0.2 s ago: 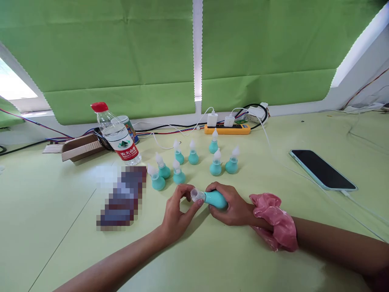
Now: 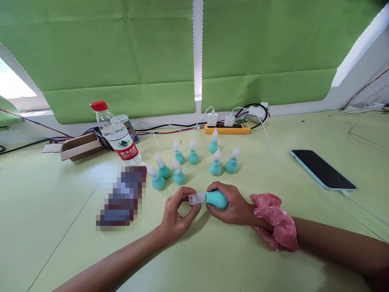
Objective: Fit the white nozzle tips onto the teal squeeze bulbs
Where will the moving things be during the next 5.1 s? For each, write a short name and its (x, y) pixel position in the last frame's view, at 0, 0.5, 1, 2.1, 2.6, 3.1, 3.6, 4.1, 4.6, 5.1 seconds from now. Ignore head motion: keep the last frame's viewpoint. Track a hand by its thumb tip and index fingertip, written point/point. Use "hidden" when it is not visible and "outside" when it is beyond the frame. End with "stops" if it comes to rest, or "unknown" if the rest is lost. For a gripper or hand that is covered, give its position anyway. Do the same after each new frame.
teal squeeze bulb: (217, 200) (220, 197) (218, 199) (213, 205) (202, 195) (190, 200) (189, 202) (189, 204) (190, 207) (187, 209)
clear plastic nozzle tube: (198, 199) (203, 196) (203, 201) (194, 192) (197, 188) (193, 186) (200, 195) (200, 196) (199, 199) (196, 198)
left hand: (199, 204)/(196, 198) (204, 202)/(205, 199) (202, 205)/(205, 199) (201, 192)/(200, 187) (203, 193)/(199, 182) (197, 191)/(198, 181) (204, 200)/(204, 194) (205, 201)/(206, 197) (205, 203)/(206, 197) (201, 203)/(202, 191)
right hand: (210, 205)/(209, 196) (213, 199)/(211, 194) (215, 202)/(210, 199) (206, 219)/(204, 192) unknown

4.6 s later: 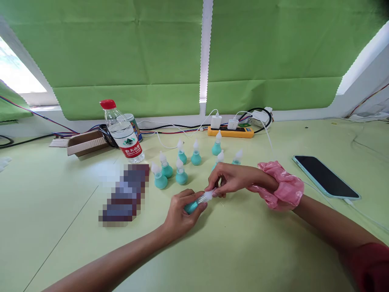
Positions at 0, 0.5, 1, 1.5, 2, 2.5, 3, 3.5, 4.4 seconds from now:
teal squeeze bulb: (191, 207) (189, 208) (197, 213) (201, 215) stops
clear plastic nozzle tube: (202, 200) (199, 198) (207, 205) (211, 208) (214, 209) stops
white nozzle tip: (208, 195) (206, 194) (214, 201) (219, 205) (220, 208) stops
phone in teal case: (326, 177) (326, 177) (326, 177) (315, 176) (324, 180) (325, 181) stops
left hand: (207, 203)/(208, 198) (203, 203)/(205, 192) (208, 208)/(211, 199) (211, 212)/(213, 203) (211, 215)/(214, 205) stops
right hand: (214, 197)/(208, 197) (211, 198)/(203, 196) (249, 180)/(240, 171) (295, 162)/(304, 160) (293, 156)/(295, 154) (288, 158)/(290, 156) (285, 156)/(286, 154) unknown

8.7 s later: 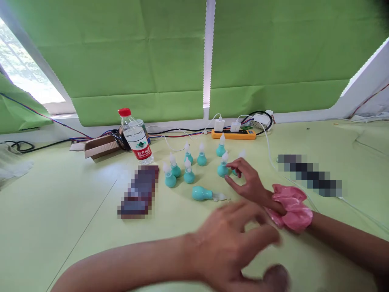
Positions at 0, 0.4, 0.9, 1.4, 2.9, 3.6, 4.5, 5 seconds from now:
teal squeeze bulb: (201, 193) (205, 189) (214, 196) (204, 192) (208, 199) (207, 201) (202, 194) (203, 193)
clear plastic nozzle tube: (216, 196) (217, 188) (222, 193) (213, 185) (209, 187) stops
white nozzle tip: (224, 197) (224, 187) (227, 190) (216, 185) (216, 189) (216, 191) (220, 188) (220, 189)
left hand: (267, 279)/(266, 253) (205, 196)/(211, 186) (216, 205)/(219, 190) (208, 197)/(210, 185) (212, 197)/(208, 190) (212, 196)/(208, 191) (208, 194)/(205, 187) (210, 195)/(208, 187)
right hand: (228, 175)/(226, 167) (218, 193)/(214, 182) (223, 179)/(233, 194) (216, 183)/(222, 188) (217, 191)/(212, 193) (218, 194)/(215, 194) (222, 191)/(222, 193) (220, 192)/(216, 191)

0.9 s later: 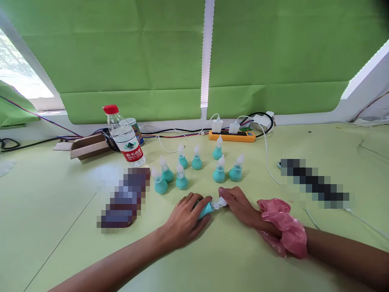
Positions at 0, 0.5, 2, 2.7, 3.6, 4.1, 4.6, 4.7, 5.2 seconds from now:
teal squeeze bulb: (205, 210) (194, 205) (198, 214) (197, 216) (192, 207) (192, 206) (208, 226) (208, 230) (195, 199)
clear plastic nozzle tube: (216, 205) (205, 197) (202, 198) (202, 199) (200, 197) (202, 197) (220, 219) (222, 225) (227, 187)
white nozzle tip: (222, 201) (210, 194) (210, 200) (210, 202) (215, 199) (214, 199) (216, 196) stops
left hand: (209, 218)/(214, 200) (200, 208)/(203, 195) (205, 208)/(200, 201) (205, 207)/(201, 200) (200, 204)/(198, 196) (203, 206)/(201, 196) (215, 231)/(218, 216) (214, 240)/(223, 226) (199, 200)/(198, 191)
right hand: (218, 188)/(229, 205) (210, 191)/(217, 196) (211, 202)/(205, 204) (212, 205)/(208, 205) (216, 202)/(216, 205) (214, 203)/(210, 200) (212, 216)/(228, 225) (215, 206)/(228, 218) (222, 190)/(235, 191)

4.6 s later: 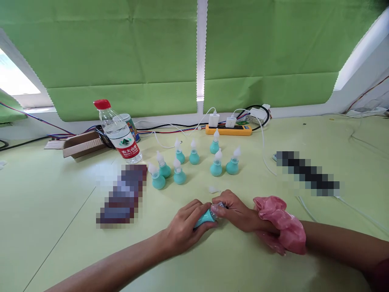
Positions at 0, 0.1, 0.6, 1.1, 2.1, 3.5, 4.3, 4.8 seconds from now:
teal squeeze bulb: (205, 218) (206, 222) (192, 193) (202, 195) (196, 187) (197, 182) stops
clear plastic nozzle tube: (218, 211) (219, 217) (224, 180) (217, 185) (231, 203) stops
teal bulb with white nozzle: (216, 167) (216, 167) (216, 167) (216, 167) (214, 161) (215, 156) stops
teal squeeze bulb: (232, 167) (232, 167) (232, 167) (232, 167) (232, 167) (240, 195) (240, 195) (240, 198)
clear plastic nozzle tube: (235, 158) (235, 158) (235, 158) (235, 158) (235, 158) (233, 192) (226, 188) (228, 185)
white nozzle tip: (237, 152) (237, 152) (237, 152) (237, 152) (237, 152) (229, 188) (221, 186) (222, 183)
left hand: (213, 222)/(216, 208) (212, 231)/(220, 218) (197, 193)/(196, 185) (200, 200)/(203, 191) (195, 194)/(194, 184) (227, 206)/(219, 205) (214, 192)/(213, 190) (216, 196)/(220, 192)
right hand: (210, 208)/(225, 216) (212, 198)/(225, 210) (219, 183)/(232, 184) (209, 191)/(210, 186) (215, 174)/(219, 154) (226, 195)/(232, 199) (227, 197)/(226, 189) (230, 187)/(227, 186)

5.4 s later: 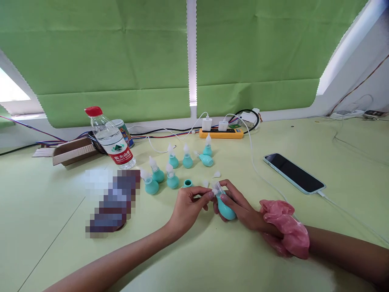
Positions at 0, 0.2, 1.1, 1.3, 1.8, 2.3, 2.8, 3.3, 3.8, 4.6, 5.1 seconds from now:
teal squeeze bulb: (226, 208) (226, 207) (227, 209) (229, 203) (230, 206) (230, 206) (233, 219) (228, 176) (232, 177) stops
clear plastic nozzle tube: (218, 191) (218, 190) (219, 195) (218, 193) (220, 196) (215, 201) (215, 216) (217, 194) (217, 197) (220, 195) (220, 194)
left hand: (215, 193)/(219, 196) (217, 195)/(218, 195) (217, 199)/(220, 201) (217, 195)/(222, 197) (218, 199)/(220, 200) (212, 193)/(207, 200) (216, 198)/(204, 224) (219, 197)/(221, 191) (217, 202)/(223, 189) (209, 202)/(217, 199) (214, 199)/(218, 199)
right hand: (221, 194)/(217, 193) (221, 195)/(218, 193) (220, 202)/(219, 198) (218, 201)/(219, 194) (219, 204)/(223, 200) (217, 211)/(218, 202) (222, 234)/(227, 231) (222, 174)/(220, 166) (220, 198)/(214, 192) (218, 202)/(221, 197) (220, 203)/(222, 197)

